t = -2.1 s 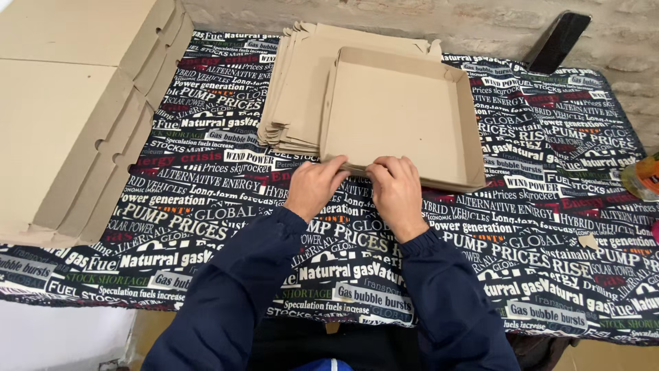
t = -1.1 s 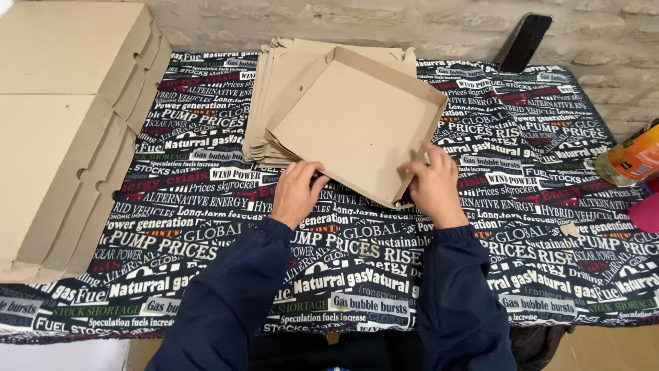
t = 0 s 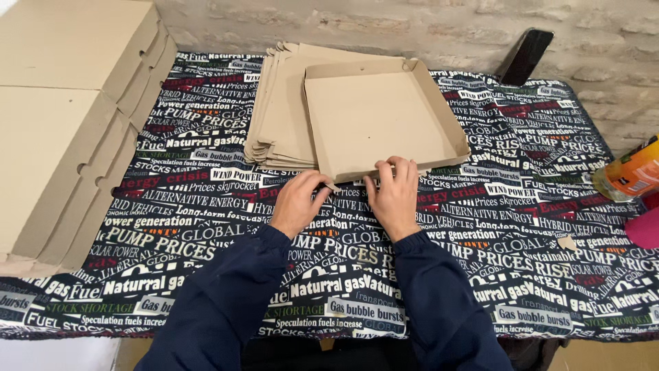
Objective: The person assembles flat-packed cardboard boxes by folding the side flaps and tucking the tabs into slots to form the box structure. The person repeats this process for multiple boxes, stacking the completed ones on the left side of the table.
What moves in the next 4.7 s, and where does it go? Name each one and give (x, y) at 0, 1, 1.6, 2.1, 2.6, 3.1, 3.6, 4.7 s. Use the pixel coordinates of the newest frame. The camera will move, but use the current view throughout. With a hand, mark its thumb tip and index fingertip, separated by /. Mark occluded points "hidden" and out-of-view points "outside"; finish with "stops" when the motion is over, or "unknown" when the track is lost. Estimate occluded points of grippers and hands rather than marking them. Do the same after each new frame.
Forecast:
left hand: (328, 188)/(330, 181) (329, 180)/(325, 178) (324, 180)/(322, 174) (324, 182)/(322, 177) (323, 185)/(327, 180) (324, 187)/(324, 181) (324, 184)/(322, 176) (315, 180)/(306, 156)
right hand: (368, 178)/(379, 166) (352, 180)/(361, 180) (351, 180)/(357, 180) (347, 180)/(341, 171) (339, 180)/(328, 172) (342, 174)/(334, 176) (323, 138)/(316, 137) (487, 165)/(485, 165)

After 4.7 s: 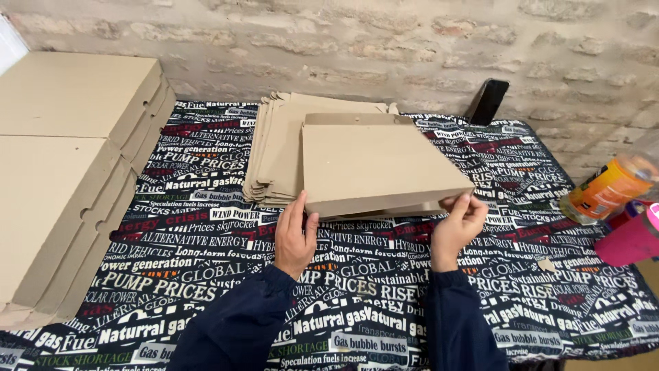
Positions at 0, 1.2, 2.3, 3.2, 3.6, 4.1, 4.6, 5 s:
brown cardboard pizza box: (379, 165) (370, 159) (12, 111) (36, 85) (42, 83) (41, 86) (38, 86) (34, 85)
left hand: (315, 215)/(306, 192) (337, 220)/(320, 191) (110, 144)/(92, 155) (105, 136)/(99, 126) (101, 134)/(93, 129) (126, 119)/(110, 123) (112, 115)/(105, 123) (91, 123)/(103, 120)
right hand: (468, 195)/(466, 196) (450, 196)/(446, 188) (412, 200)/(402, 201) (398, 207)/(396, 206) stops

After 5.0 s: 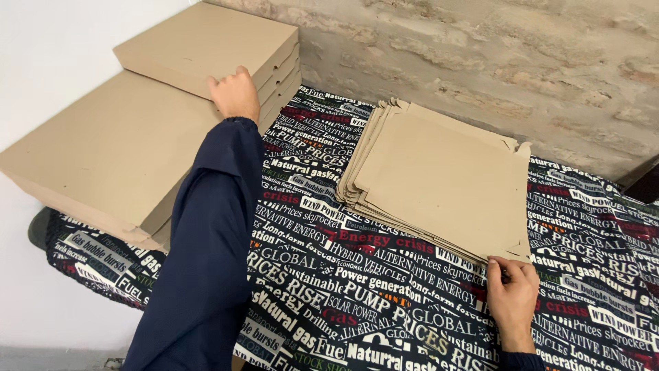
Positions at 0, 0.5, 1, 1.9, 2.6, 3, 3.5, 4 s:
brown cardboard pizza box: (446, 178) (444, 178) (448, 178) (459, 184) (463, 181) (462, 184) (470, 185) (470, 188)
left hand: (235, 88)/(244, 88) (371, 202)/(364, 191) (379, 198)/(373, 185) (379, 216)/(374, 212) (383, 222)/(377, 222) (384, 222)/(380, 222) (397, 225)/(407, 221) (390, 220)/(399, 210)
right hand: (494, 263)/(493, 259) (498, 259)/(509, 249) (487, 258)/(502, 242) (465, 259)/(474, 239) (462, 260)/(472, 239) (461, 261)/(473, 239) (460, 261)/(472, 240) (473, 254)/(481, 237)

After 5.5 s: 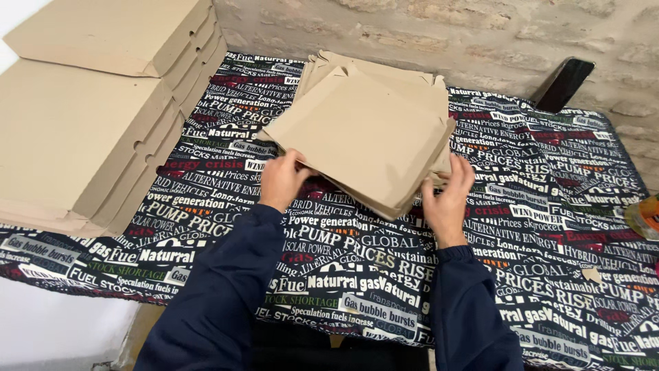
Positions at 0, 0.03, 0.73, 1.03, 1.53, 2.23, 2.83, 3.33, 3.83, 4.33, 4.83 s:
brown cardboard pizza box: (360, 137) (363, 138) (410, 136) (410, 137) (413, 135) (423, 133) (422, 132) (421, 134) (383, 137) (380, 128) (383, 129)
left hand: (314, 172)/(305, 162) (321, 174)/(308, 164) (325, 180)/(328, 168) (326, 182)/(330, 179) (342, 176)/(342, 174) (357, 180)/(356, 181) (357, 180)/(357, 186) (356, 172)/(357, 165) (310, 160)/(303, 132) (376, 206)/(387, 195) (305, 170)/(310, 156)
right hand: (428, 181)/(449, 155) (433, 180)/(454, 154) (395, 193)/(400, 180) (396, 193)/(400, 179) (391, 195)/(400, 173) (381, 200)/(387, 178) (380, 200)/(387, 186) (385, 189)/(393, 180) (381, 202)/(388, 199) (391, 190)/(402, 168) (387, 194)/(392, 184)

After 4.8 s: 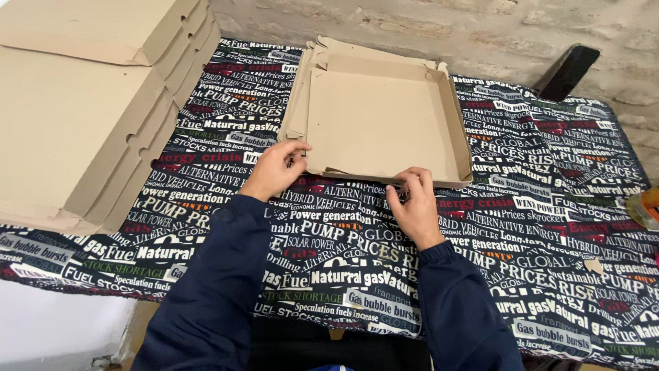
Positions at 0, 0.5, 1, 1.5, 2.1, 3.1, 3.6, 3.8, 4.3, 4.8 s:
brown cardboard pizza box: (386, 121) (386, 121) (391, 120) (394, 120) (392, 121) (398, 128) (402, 129) (399, 132) (364, 123) (406, 127)
left hand: (305, 163)/(310, 149) (310, 173)/(313, 166) (327, 163)/(329, 159) (324, 158)/(331, 155) (301, 151)/(303, 143) (327, 171)/(329, 172) (334, 177)/(333, 176) (329, 169)/(333, 151) (340, 168)/(330, 160) (335, 167)/(341, 161)
right hand: (390, 188)/(395, 178) (384, 193)/(390, 176) (382, 195)/(388, 168) (383, 193)/(389, 171) (386, 193)/(395, 168) (399, 181)/(409, 184) (407, 179)/(418, 184) (408, 180)/(418, 189) (431, 173)/(448, 153) (387, 192)/(393, 183)

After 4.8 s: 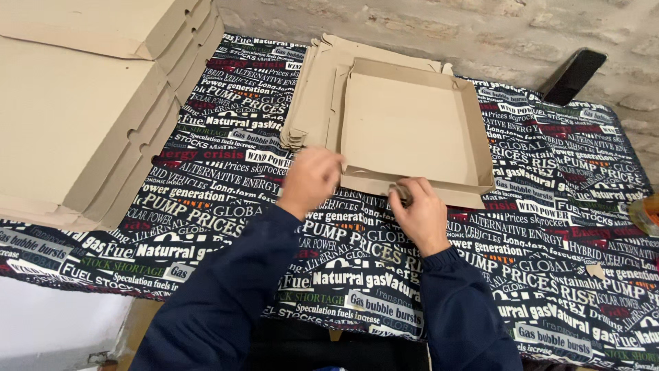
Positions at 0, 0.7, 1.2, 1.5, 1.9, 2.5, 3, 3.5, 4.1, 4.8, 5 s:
brown cardboard pizza box: (412, 128) (416, 123) (418, 125) (420, 126) (414, 126) (416, 128) (417, 128) (409, 117) (438, 132) (425, 126) (421, 127)
left hand: (339, 166)/(346, 161) (326, 171)/(329, 172) (344, 170)/(343, 167) (350, 172)/(349, 170) (338, 161)/(338, 160) (336, 170)/(345, 164) (338, 169)/(348, 160) (355, 180)/(348, 161) (359, 184)/(345, 153) (349, 167)/(347, 154) (354, 170)/(356, 152)
right hand: (391, 192)/(397, 183) (388, 193)/(398, 184) (395, 180)/(398, 181) (393, 182)/(398, 183) (400, 181)/(407, 174) (354, 168)/(346, 158) (358, 169)/(352, 171) (424, 71)/(420, 69) (526, 183)/(522, 188) (493, 184)/(505, 175) (487, 191)/(499, 172)

